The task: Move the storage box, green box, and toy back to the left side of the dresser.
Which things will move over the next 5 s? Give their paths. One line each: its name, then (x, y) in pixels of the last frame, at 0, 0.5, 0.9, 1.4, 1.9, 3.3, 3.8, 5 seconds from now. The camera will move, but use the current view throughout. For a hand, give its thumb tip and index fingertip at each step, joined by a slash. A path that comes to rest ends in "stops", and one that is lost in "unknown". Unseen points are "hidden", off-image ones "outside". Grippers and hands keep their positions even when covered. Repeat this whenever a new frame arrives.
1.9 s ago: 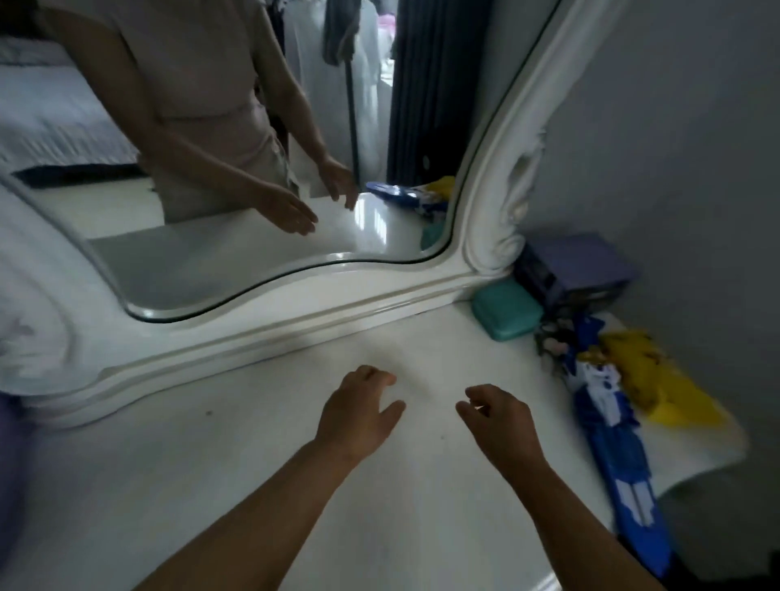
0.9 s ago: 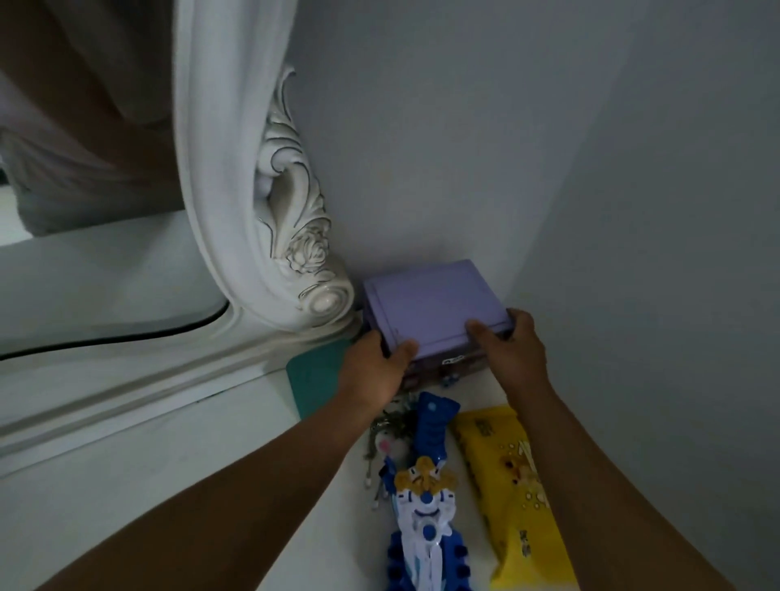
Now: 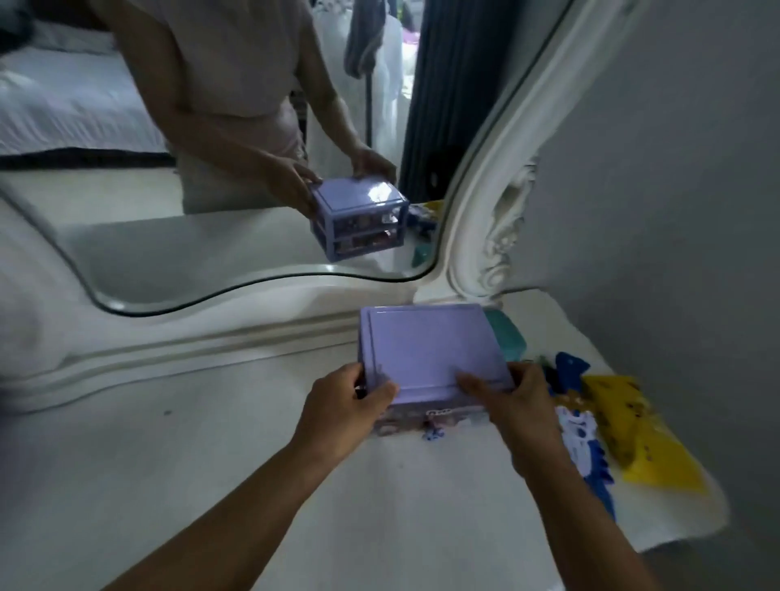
purple storage box: (431, 363) (113, 453) (102, 426) (103, 413) (91, 421) stops
small green box: (506, 334) (506, 334) (506, 334) (506, 334) (506, 334) (463, 334) (180, 367) outside
left hand: (396, 378)/(386, 378) outside outside outside (224, 414)/(226, 391) (453, 341)/(444, 323) (143, 383)/(105, 348) (31, 410)/(41, 367)
right hand: (454, 374)/(488, 370) (82, 488)/(150, 457) (34, 468)/(99, 447) (37, 443)/(100, 416) (259, 413)/(275, 403) (486, 338)/(486, 327) (180, 399)/(205, 351) (108, 382)/(122, 354)

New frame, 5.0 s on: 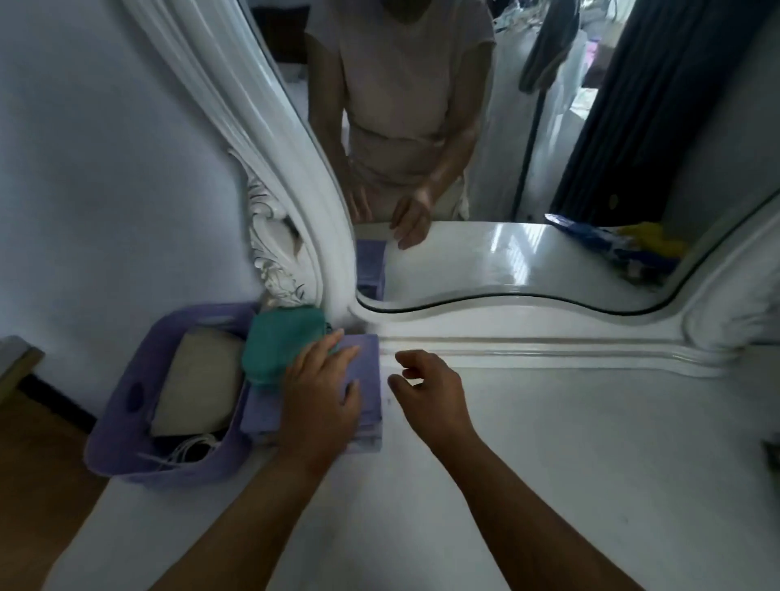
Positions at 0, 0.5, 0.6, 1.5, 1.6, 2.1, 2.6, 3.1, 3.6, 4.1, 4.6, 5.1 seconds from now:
blue and white toy sword: outside outside outside outside outside outside outside (744, 470) (505, 403) (290, 387) (213, 348) (203, 345)
keychain bunch with charms: outside outside outside outside outside outside outside (658, 430) (425, 411) (129, 383) (118, 377) (110, 398)
left hand: (354, 383)/(352, 348) (669, 487)/(668, 462) (739, 519)/(735, 488) outside outside outside outside (688, 448)/(710, 442) (442, 428)/(461, 422) (153, 400)/(151, 380) (140, 381)/(132, 370) (140, 336)/(149, 335)
right hand: (394, 370)/(399, 347) (762, 504)/(764, 485) outside outside outside outside outside outside (519, 482)/(552, 390) (263, 473)/(300, 356) (163, 395)/(201, 317) (142, 385)/(188, 318)

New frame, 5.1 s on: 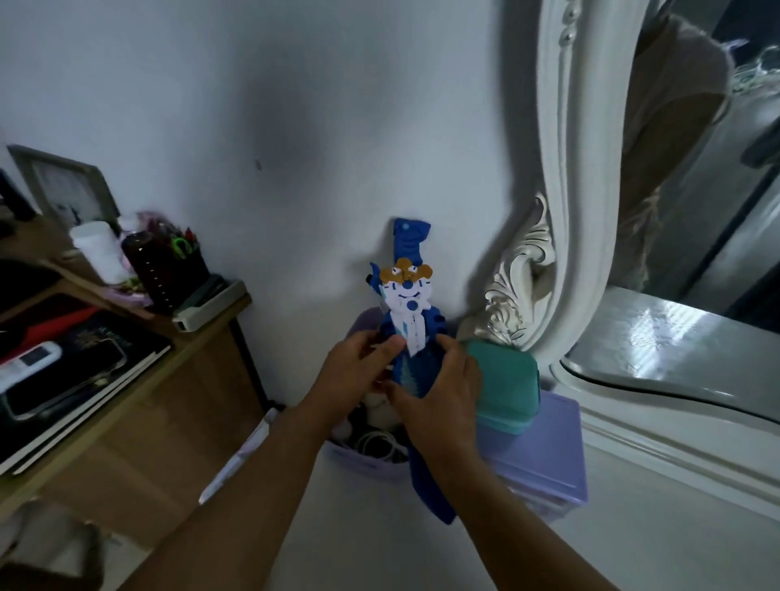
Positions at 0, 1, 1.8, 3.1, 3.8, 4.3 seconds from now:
blue and white toy sword: (417, 353) (394, 324) (415, 346) hidden hidden hidden
keychain bunch with charms: (355, 381) (339, 417) hidden hidden hidden hidden
left hand: (401, 337)/(401, 336) (389, 323)/(376, 282) (410, 366)/(411, 322) outside outside outside
right hand: (389, 380)/(436, 332) (474, 370)/(465, 353) (569, 453)/(566, 431) outside outside outside

